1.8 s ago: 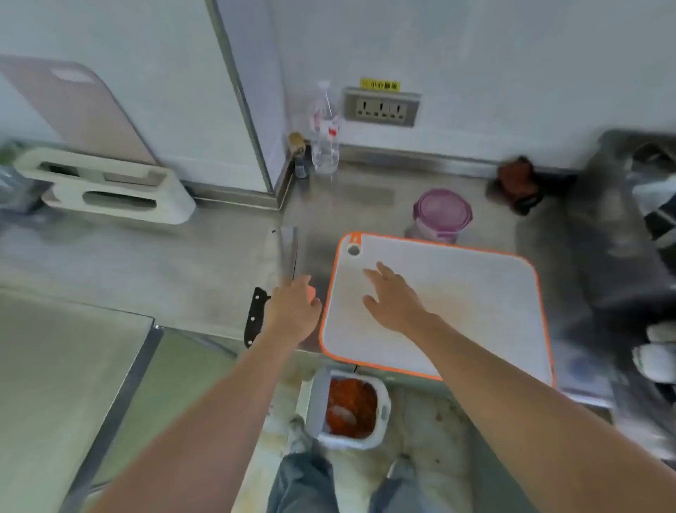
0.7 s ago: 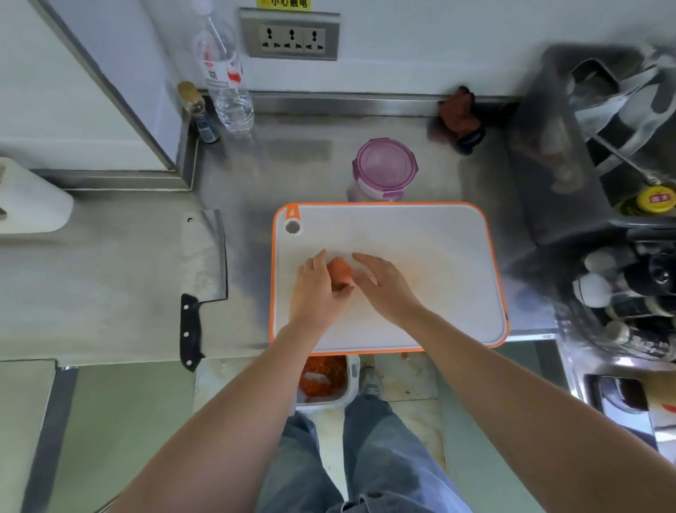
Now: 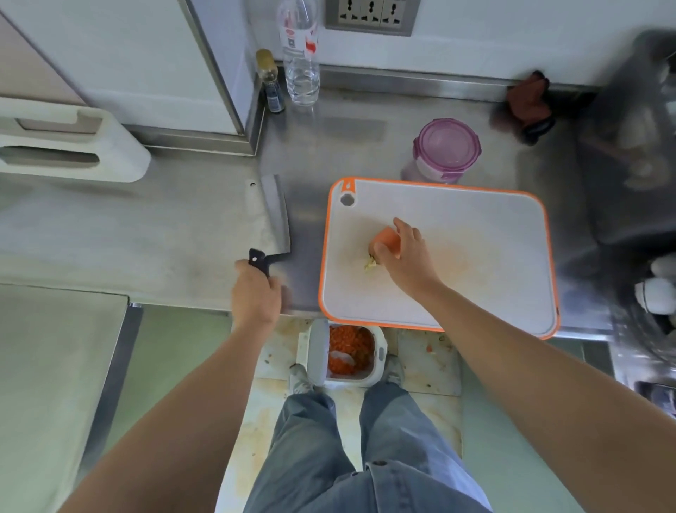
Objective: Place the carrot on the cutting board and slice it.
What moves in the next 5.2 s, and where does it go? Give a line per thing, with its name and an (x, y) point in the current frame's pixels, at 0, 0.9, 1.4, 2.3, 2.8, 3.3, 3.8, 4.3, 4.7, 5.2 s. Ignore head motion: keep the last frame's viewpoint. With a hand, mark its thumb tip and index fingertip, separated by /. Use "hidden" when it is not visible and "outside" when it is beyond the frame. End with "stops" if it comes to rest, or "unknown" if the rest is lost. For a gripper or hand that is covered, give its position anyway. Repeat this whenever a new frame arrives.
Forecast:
carrot piece: (386, 242) (394, 249) (391, 246) (395, 248) (393, 247) (391, 243) (393, 243) (400, 250) (392, 247) (394, 248)
cleaver with black handle: (267, 227) (450, 209) (412, 230) (428, 238) (419, 232) (406, 221) (403, 222) (409, 225) (393, 220) (408, 195)
left hand: (265, 277)/(250, 270) (392, 246)/(375, 235) (403, 248)/(384, 234) (401, 252)/(385, 243) (401, 249)/(386, 242) (399, 245)/(384, 239) (400, 243)/(387, 239) (408, 258)/(392, 246) (399, 258)/(385, 245) (401, 261)/(382, 248)
right hand: (380, 243)/(395, 219) (459, 219)/(454, 213) (431, 258)/(429, 247) (451, 255)/(445, 235) (438, 259)/(434, 239) (423, 252)/(418, 230) (425, 255)/(420, 238) (430, 259)/(426, 245) (416, 258)/(411, 243) (428, 222)/(429, 216)

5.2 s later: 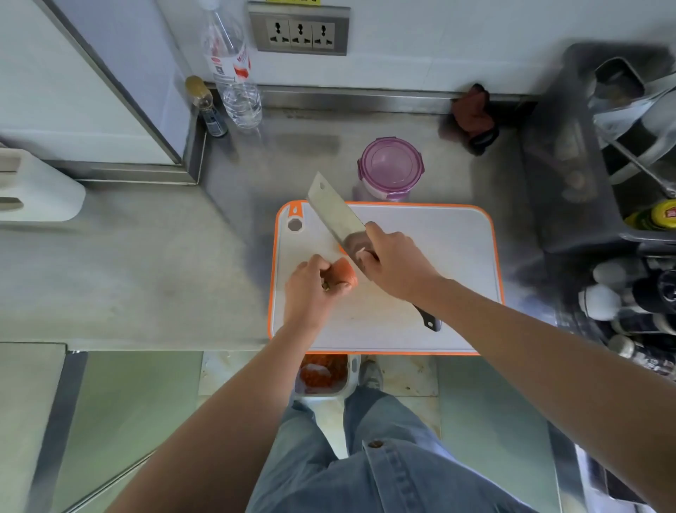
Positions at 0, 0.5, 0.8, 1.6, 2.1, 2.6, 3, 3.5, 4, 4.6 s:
carrot piece: (341, 274) (343, 276) (341, 277) (336, 267) (334, 268) (325, 265) (324, 267) (327, 275) stops
cleaver with black handle: (345, 224) (358, 259) (357, 261) (335, 246) (337, 249) (323, 245) (331, 233) (336, 252) (338, 260) (326, 253)
left hand: (349, 287)/(329, 274) (352, 285)/(333, 274) (349, 283)/(331, 271) (341, 271)/(330, 272) (342, 274)/(325, 269) (333, 275)/(319, 283) (332, 276)/(316, 267) (335, 279)/(324, 277) (335, 279)/(325, 284) (331, 279)/(321, 286)
right hand: (368, 250)/(369, 243) (380, 281)/(380, 268) (379, 288)/(376, 271) (360, 279)/(355, 259) (365, 278)/(368, 273) (349, 275)/(349, 267) (350, 257)/(354, 243) (358, 271)/(353, 242) (362, 283)/(363, 271) (349, 285)/(347, 268)

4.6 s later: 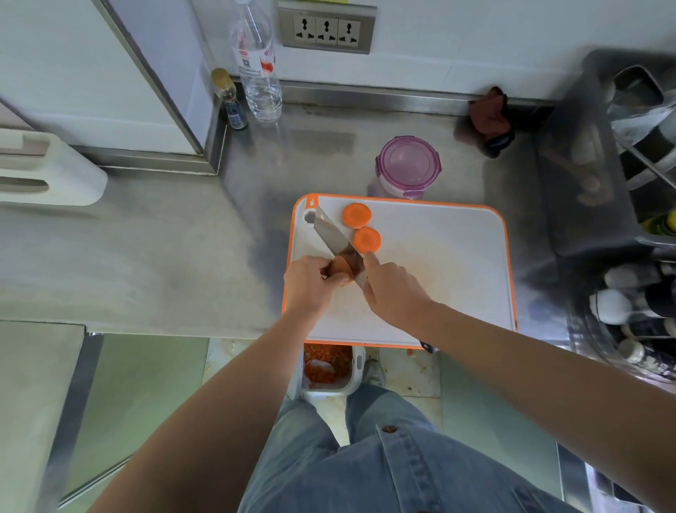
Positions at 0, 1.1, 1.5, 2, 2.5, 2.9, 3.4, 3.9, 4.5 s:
carrot piece: (339, 268) (334, 262) (323, 257) (329, 261) (324, 261) (326, 260) (331, 265) (338, 263) (336, 263)
cleaver with black handle: (343, 246) (332, 242) (320, 239) (324, 240) (330, 226) (336, 237) (344, 251) (347, 243) (346, 246)
left hand: (347, 272)/(337, 279) (340, 269)/(330, 266) (325, 265)/(320, 270) (340, 269)/(330, 269) (333, 270)/(318, 256) (334, 267)/(323, 258) (340, 275)/(329, 267) (343, 269)/(337, 264) (342, 270)/(335, 264)
right hand: (366, 279)/(364, 262) (360, 272)/(356, 259) (351, 267)/(348, 256) (358, 270)/(351, 257) (352, 249)/(358, 245) (364, 260)/(370, 260) (371, 275)/(372, 268) (370, 263)/(376, 261) (366, 266)/(369, 265)

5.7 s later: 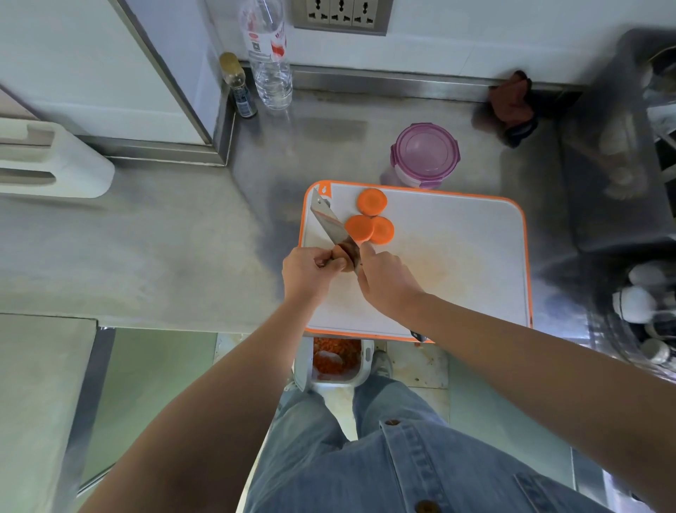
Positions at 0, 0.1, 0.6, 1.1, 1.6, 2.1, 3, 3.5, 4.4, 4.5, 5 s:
carrot piece: (341, 258) (340, 258) (348, 264) (344, 262) (347, 262) (348, 268) (356, 267) (358, 265) (360, 280) (360, 280) (368, 278)
cleaver with black handle: (337, 233) (334, 232) (342, 237) (337, 239) (342, 239) (341, 245) (349, 243) (344, 238) (372, 239) (372, 243) (388, 259)
left hand: (343, 259)/(339, 264) (342, 260)/(338, 266) (348, 267)/(334, 262) (354, 264)/(339, 275) (355, 266)/(334, 270) (356, 269)/(342, 277) (360, 262)/(348, 277) (349, 253)/(348, 274) (355, 284)/(346, 288) (354, 283)/(344, 287) (362, 282)/(348, 271)
right hand: (363, 266)/(362, 253) (362, 267)/(361, 254) (367, 266)/(370, 257) (367, 271)/(370, 264) (364, 263)/(369, 258) (373, 280)/(374, 271) (377, 270)/(379, 266) (371, 270)/(374, 263) (398, 269)/(400, 266) (404, 271)/(408, 268) (415, 283)/(418, 281)

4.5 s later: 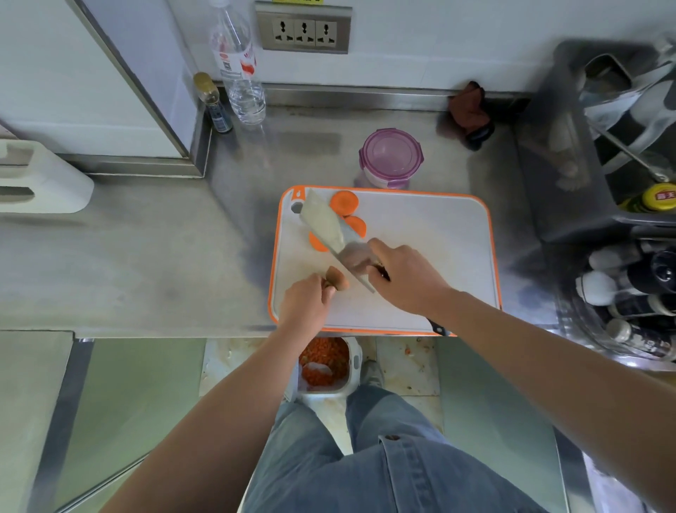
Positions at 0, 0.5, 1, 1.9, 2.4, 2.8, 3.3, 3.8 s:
cleaver with black handle: (341, 239) (358, 254) (351, 263) (350, 263) (350, 262) (344, 258) (345, 262) (348, 264)
left hand: (330, 281)/(321, 286) (337, 280)/(323, 271) (344, 282)/(333, 270) (345, 275)/(322, 276) (344, 274)/(331, 273) (326, 268)/(328, 278) (325, 267)/(328, 276) (326, 267)/(335, 283)
right hand: (373, 264)/(377, 261) (384, 275)/(388, 274) (378, 285)/(380, 284) (380, 288)/(380, 286) (381, 285)/(381, 284) (373, 281)/(374, 279) stops

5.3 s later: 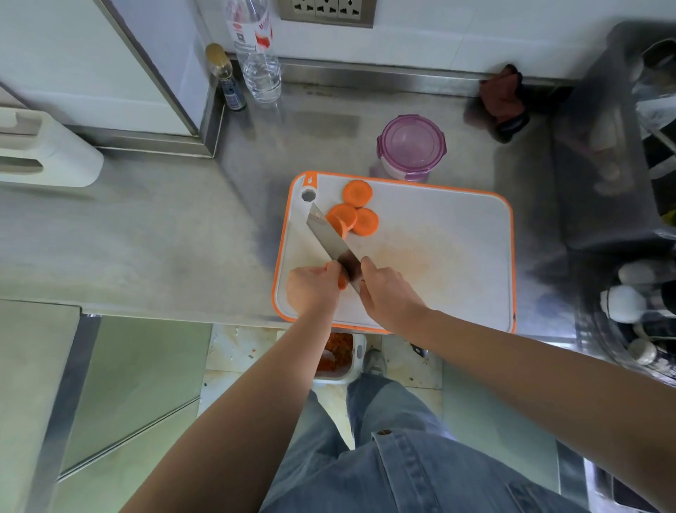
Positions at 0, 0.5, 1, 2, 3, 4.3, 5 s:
carrot piece: (341, 277) (335, 278) (337, 282) (341, 280) (351, 289) (338, 282) (339, 280)
cleaver with black handle: (337, 246) (325, 239) (344, 244) (340, 247) (340, 253) (322, 246) (342, 247)
left hand: (335, 263)/(341, 276) (333, 257)/(331, 270) (335, 264)/(341, 273) (334, 269)/(346, 284) (345, 275)/(358, 286) (339, 273)/(339, 279) (336, 272)/(336, 274)
right hand: (362, 282)/(362, 278) (348, 273)/(346, 259) (370, 273)/(373, 273) (362, 279)/(361, 276) (365, 287)/(362, 278) (349, 276)/(350, 263) (369, 271)/(375, 270)

